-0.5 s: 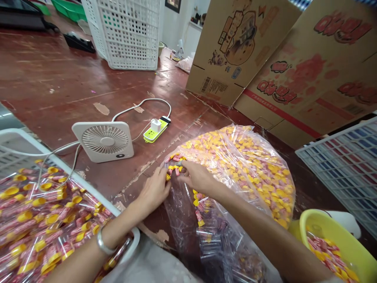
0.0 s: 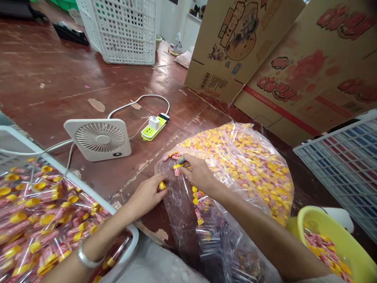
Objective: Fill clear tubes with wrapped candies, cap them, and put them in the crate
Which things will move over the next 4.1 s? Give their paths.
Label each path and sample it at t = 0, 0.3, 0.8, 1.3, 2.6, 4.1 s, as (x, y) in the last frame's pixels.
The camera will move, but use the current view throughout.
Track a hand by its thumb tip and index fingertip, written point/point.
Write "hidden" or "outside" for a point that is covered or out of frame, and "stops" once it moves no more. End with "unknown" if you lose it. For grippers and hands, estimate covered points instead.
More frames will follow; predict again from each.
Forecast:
clear candy tube with yellow cap: (162, 186) (164, 197) (152, 219) hidden hidden hidden
clear candy tube with yellow cap: hidden (175, 197) (162, 219) hidden hidden hidden
left hand: (169, 187)/(169, 185) (179, 200)/(178, 200) (168, 228)/(164, 227) (149, 227)/(155, 216) (199, 151)/(203, 151) (188, 182)/(188, 178)
right hand: (179, 169)/(179, 168) (178, 190)/(184, 194) (170, 248)/(172, 213) (248, 191)/(247, 195) (234, 156)/(234, 169) (206, 183)/(205, 184)

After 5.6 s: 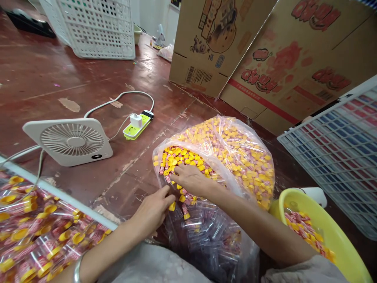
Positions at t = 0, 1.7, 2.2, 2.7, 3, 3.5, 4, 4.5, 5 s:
clear candy tube with yellow cap: hidden hidden hidden hidden (172, 203) (176, 213) (180, 189) (176, 194) (172, 200)
right hand: (179, 181)/(176, 180) (209, 172)/(209, 175) (194, 164)/(194, 164) (184, 176)/(182, 173) (184, 190)/(183, 193) (174, 246)/(175, 215) (182, 173)/(184, 172) (210, 173)/(216, 174) (201, 192)/(205, 193)

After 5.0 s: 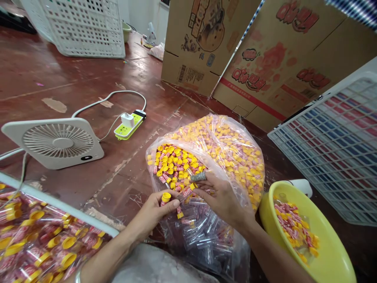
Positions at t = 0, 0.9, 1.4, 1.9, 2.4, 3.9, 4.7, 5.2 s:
clear candy tube with yellow cap: (166, 198) (145, 185) (133, 178) (124, 185) (130, 212) hidden hidden hidden
clear candy tube with yellow cap: (178, 197) (156, 182) (143, 173) (133, 180) (142, 201) hidden hidden hidden
clear candy tube with yellow cap: hidden hidden hidden (150, 178) (160, 189) hidden hidden hidden
left hand: (182, 201)/(182, 201) (182, 185)/(189, 182) (155, 175)/(155, 167) (146, 177)/(146, 171) (157, 199)/(158, 191) (134, 203)/(138, 198) (159, 174)/(161, 173) (177, 188)/(178, 188)
right hand: (194, 188)/(198, 188) (205, 171)/(207, 175) (175, 183)/(176, 183) (174, 181)/(170, 178) (178, 174)/(175, 172) (185, 173)/(183, 177) (174, 188)/(170, 181) (201, 168)/(203, 169)

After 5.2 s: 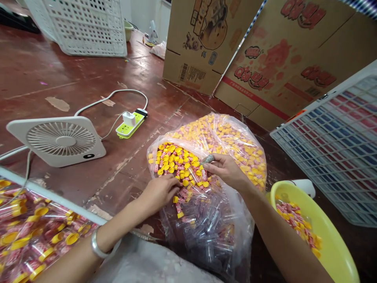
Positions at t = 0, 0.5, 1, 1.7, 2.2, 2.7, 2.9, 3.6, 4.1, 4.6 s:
clear candy tube with yellow cap: hidden (176, 183) (179, 191) (178, 187) (163, 189) (147, 192) (149, 195) (162, 187) (172, 202) (169, 197)
clear candy tube with yellow cap: hidden hidden hidden hidden hidden (160, 192) (162, 194) (172, 187) (176, 198) (176, 195)
left hand: (178, 186)/(179, 187) (181, 189)/(183, 180) (181, 193)/(185, 186) (183, 187)/(183, 185) (166, 195)/(172, 197) (161, 194)/(159, 196) (165, 196)/(164, 190) (179, 189)/(179, 186) (170, 205)/(179, 200) (176, 201)/(179, 195)
right hand: (202, 167)/(204, 168) (201, 172)/(201, 168) (193, 178)/(193, 173) (171, 200)/(178, 184) (186, 176)/(186, 177) (178, 187)/(170, 184) (177, 182)/(173, 178) (162, 207)/(171, 187) (197, 173)/(198, 176) (188, 181)/(190, 185)

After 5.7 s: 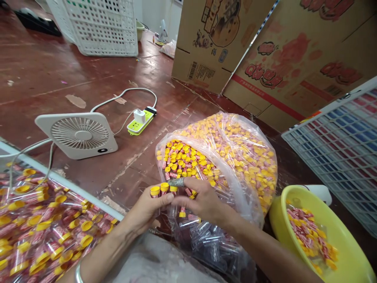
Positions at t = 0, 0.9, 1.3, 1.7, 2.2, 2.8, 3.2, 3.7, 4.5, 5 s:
clear candy tube with yellow cap: hidden hidden hidden hidden hidden (182, 196) (185, 196) (173, 176) (160, 189) (168, 196)
clear candy tube with yellow cap: hidden hidden hidden hidden hidden hidden hidden hidden (173, 189) (181, 197)
left hand: (177, 196)/(179, 192) outside (186, 220)/(187, 221) (175, 202)/(177, 203) (185, 201)/(190, 198) (181, 201)/(181, 195) (191, 201)/(193, 202) (179, 183)/(181, 178) (176, 191)/(176, 193) (186, 200)/(186, 201)
right hand: (171, 201)/(177, 193) (193, 183)/(188, 176) (198, 179)/(200, 183) (195, 191)/(195, 194) (194, 179)/(195, 181) (203, 182)/(206, 188) (183, 212)/(193, 198) (194, 187)/(196, 171) (194, 177)/(193, 181) (186, 190)/(196, 196)

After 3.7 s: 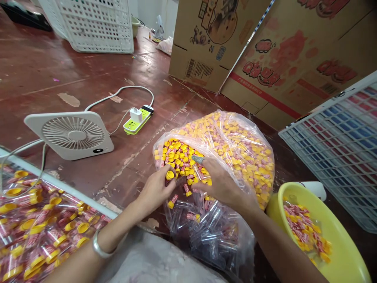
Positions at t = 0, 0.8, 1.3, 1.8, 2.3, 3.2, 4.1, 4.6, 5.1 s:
clear candy tube with yellow cap: (170, 175) (158, 189) (166, 196) (173, 185) (178, 203) (152, 197) (72, 226) hidden hidden
clear candy tube with yellow cap: hidden (171, 188) (179, 197) (182, 183) (184, 199) (162, 193) (85, 215) hidden hidden
clear candy tube with yellow cap: hidden hidden hidden hidden hidden (170, 195) (95, 211) hidden hidden
left hand: (177, 182)/(179, 178) (174, 191)/(174, 193) (184, 199)/(184, 201) (187, 193)/(189, 190) (177, 200)/(181, 198) (173, 201)/(170, 202) (108, 216)/(107, 209) unknown
right hand: (192, 186)/(194, 170) (192, 177)/(191, 180) (184, 190)/(194, 195) (182, 200)/(188, 172) (185, 178)/(184, 177) (179, 190)/(176, 190) (166, 169)/(167, 167) (168, 172)/(169, 167) (165, 188)/(167, 184)

